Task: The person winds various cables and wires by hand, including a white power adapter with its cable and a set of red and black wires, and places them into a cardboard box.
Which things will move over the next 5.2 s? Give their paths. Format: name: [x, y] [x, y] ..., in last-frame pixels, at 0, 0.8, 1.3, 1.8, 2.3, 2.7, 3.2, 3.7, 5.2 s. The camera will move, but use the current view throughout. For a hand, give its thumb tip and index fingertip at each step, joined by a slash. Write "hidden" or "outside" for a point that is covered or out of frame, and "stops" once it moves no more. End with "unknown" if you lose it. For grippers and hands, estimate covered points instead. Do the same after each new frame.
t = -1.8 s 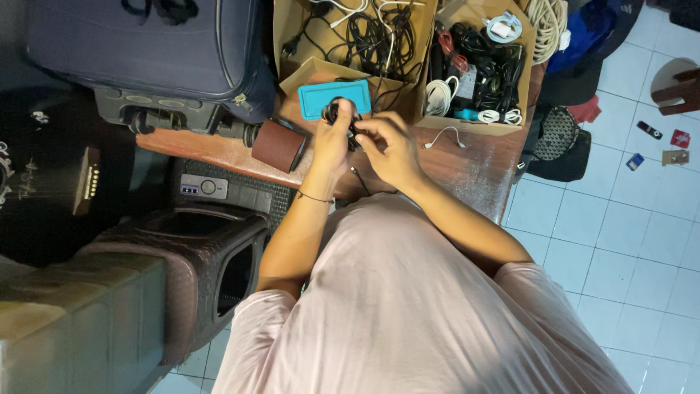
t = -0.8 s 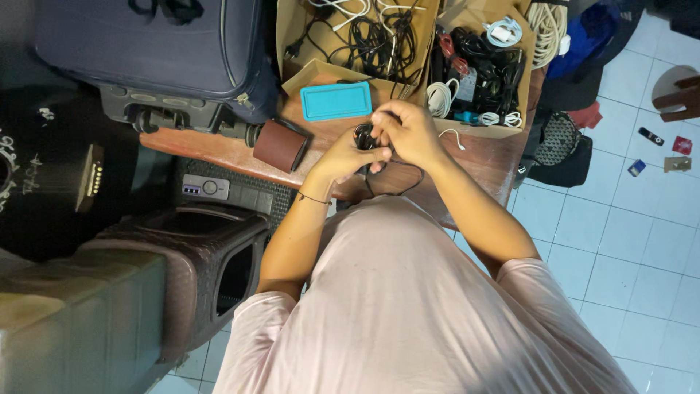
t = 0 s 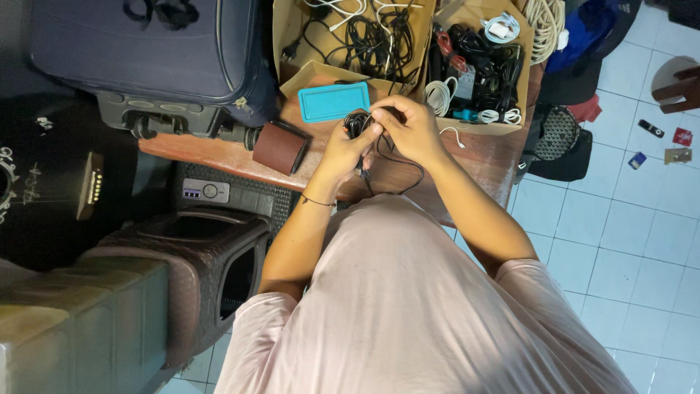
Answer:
black coiled cable: [358, 134] [355, 129] [320, 122] [357, 143] [330, 148] [331, 119] [334, 121] [294, 120] [353, 134]
left hand: [378, 123]/[376, 130] [364, 115]/[369, 121] [331, 114]/[329, 117] [361, 130]/[372, 134] [340, 142]/[343, 149] [326, 103]/[345, 116] [343, 111]/[347, 108] [294, 100]/[302, 102] [361, 119]/[366, 133]
right hand: [376, 113]/[374, 109] [370, 125]/[379, 123] [371, 161]/[367, 167] [370, 140]/[380, 127] [381, 128]/[381, 121] [376, 118]/[375, 113] [365, 155]/[365, 152] [369, 166]/[369, 164] [379, 108]/[375, 85]

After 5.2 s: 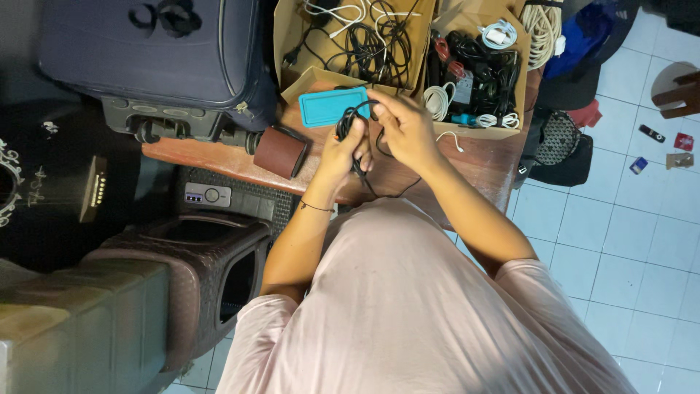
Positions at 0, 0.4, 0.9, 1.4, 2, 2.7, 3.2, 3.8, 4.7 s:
black coiled cable: [350, 136] [322, 122] [332, 124] [285, 120] [362, 149] [350, 140] [325, 118] [321, 117] [358, 138]
left hand: [358, 121]/[363, 134] [317, 103]/[335, 95] [342, 112]/[346, 112] [291, 90]/[299, 107] [373, 162]/[379, 149] [376, 152]/[364, 139] [345, 104]/[335, 108] [339, 103]/[332, 109] [379, 142]/[375, 134]
right hand: [376, 109]/[371, 87] [371, 140]/[363, 107] [372, 150]/[353, 132] [380, 189]/[377, 188] [363, 110]/[366, 105] [390, 105]/[390, 84] [378, 168]/[373, 169] [401, 131]/[389, 124] [375, 115]/[380, 105]

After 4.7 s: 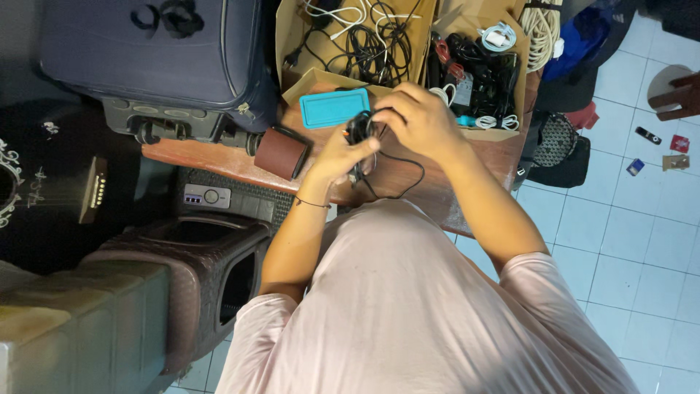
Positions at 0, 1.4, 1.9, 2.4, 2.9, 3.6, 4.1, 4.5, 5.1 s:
black coiled cable: [359, 139] [340, 133] [326, 130] [360, 140] [358, 135] [370, 144] [389, 136] [391, 147] [383, 140]
left hand: [379, 142]/[375, 135] [355, 127]/[356, 126] [346, 120]/[344, 125] [380, 138]/[378, 139] [380, 133]/[379, 129] [377, 154]/[366, 101] [390, 152]/[380, 139] [389, 161]/[380, 151] [380, 159]/[367, 149]
right hand: [375, 116]/[380, 106] [373, 157]/[363, 129] [404, 145]/[400, 140] [383, 114]/[379, 112] [376, 124]/[375, 120] [361, 158]/[364, 122] [384, 128]/[390, 125] [378, 141]/[387, 138] [370, 128]/[382, 130]

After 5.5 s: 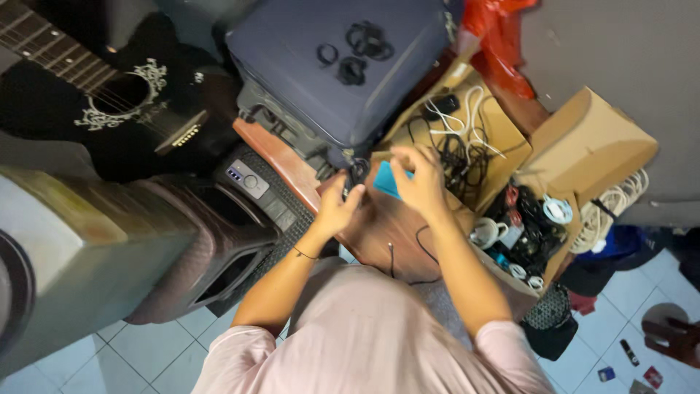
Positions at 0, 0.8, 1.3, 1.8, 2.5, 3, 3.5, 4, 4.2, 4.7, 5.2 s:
black coiled cable: [354, 178] [332, 123] [444, 196] [493, 243] [476, 237] [479, 253] [485, 284] [486, 267] [486, 263] [481, 237] [471, 246]
black velcro cable tie: [327, 53] [361, 90] [461, 217] [515, 279] [493, 268] [501, 255] [509, 291] [497, 287] [492, 283] [497, 262] [486, 268]
left hand: [363, 186]/[358, 188] [346, 133]/[342, 123] [447, 209]/[452, 198] [495, 258]/[494, 250] [476, 249]/[480, 241] [477, 271]/[495, 227] [480, 304]/[515, 243] [481, 286]/[477, 249] [483, 283]/[477, 257] [474, 250]/[467, 226] [459, 258]/[466, 231]
right hand: [393, 160]/[395, 149] [372, 111]/[371, 105] [450, 214]/[454, 207] [496, 250]/[496, 252] [473, 249]/[471, 246] [490, 238]/[494, 238] [479, 254]/[481, 248] [479, 263]/[479, 251] [479, 254]/[480, 250] [475, 253]/[480, 250] [472, 270]/[471, 266]

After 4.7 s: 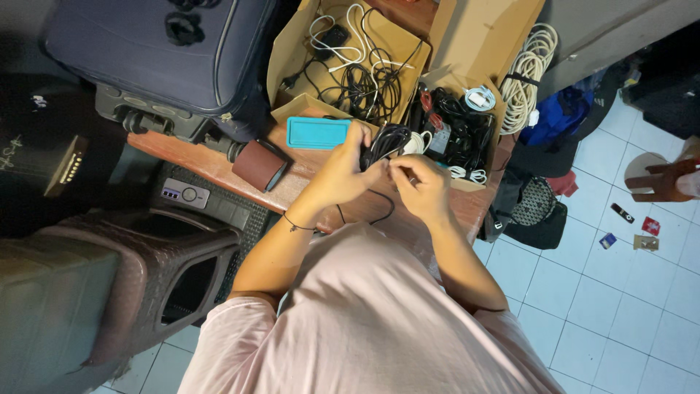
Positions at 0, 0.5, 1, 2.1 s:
black coiled cable: [384, 147] [382, 161] [377, 175] [393, 170]
black velcro cable tie: [383, 156] [376, 166] [372, 178] [385, 170]
left hand: [384, 163]/[366, 141] [381, 179]/[375, 149] [381, 195]/[380, 165] [396, 188]/[393, 165]
right hand: [395, 168]/[396, 162] [390, 183]/[386, 179] [389, 182]/[385, 183] [405, 172]/[407, 181]

